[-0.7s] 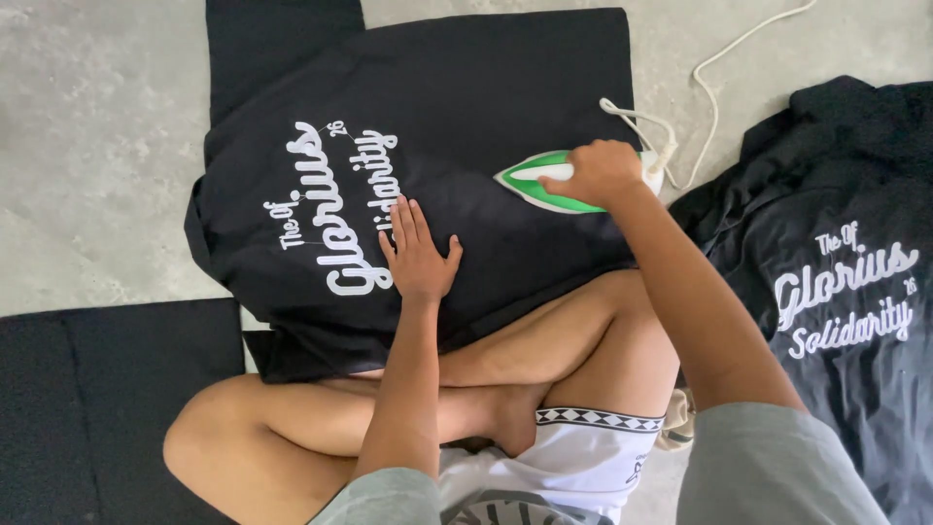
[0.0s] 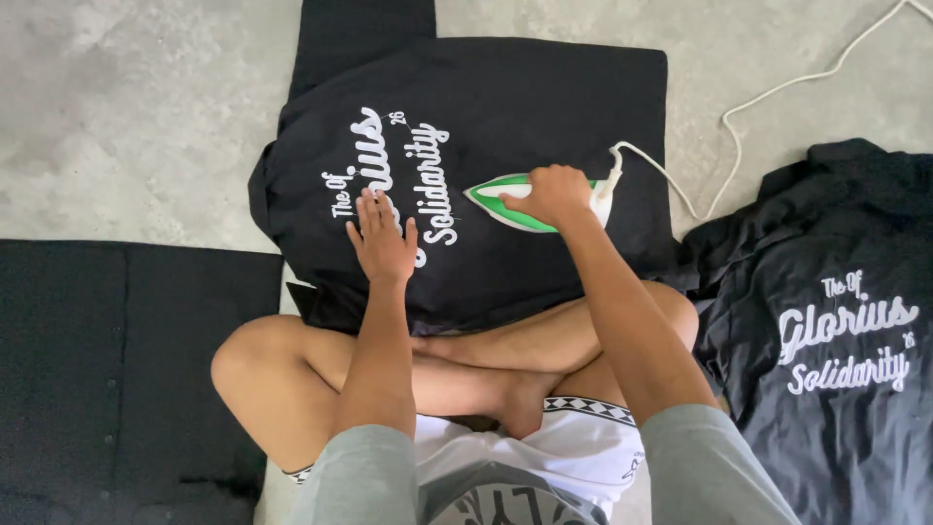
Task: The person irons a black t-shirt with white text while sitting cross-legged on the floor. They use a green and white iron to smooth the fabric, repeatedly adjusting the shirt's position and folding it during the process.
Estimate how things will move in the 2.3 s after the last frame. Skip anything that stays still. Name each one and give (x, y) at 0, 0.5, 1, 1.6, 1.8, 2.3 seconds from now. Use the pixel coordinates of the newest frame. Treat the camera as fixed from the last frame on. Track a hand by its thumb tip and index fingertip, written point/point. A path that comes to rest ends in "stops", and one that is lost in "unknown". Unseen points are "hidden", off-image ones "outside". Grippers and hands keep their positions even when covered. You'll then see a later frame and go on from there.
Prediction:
green and white iron: (536, 201) (517, 199) (538, 205) (521, 180) (528, 183) (525, 157)
right hand: (498, 200)/(535, 189) (481, 199)/(521, 189) (503, 204)/(541, 197) (487, 170)/(529, 168) (493, 178)/(535, 176) (487, 140)/(530, 133)

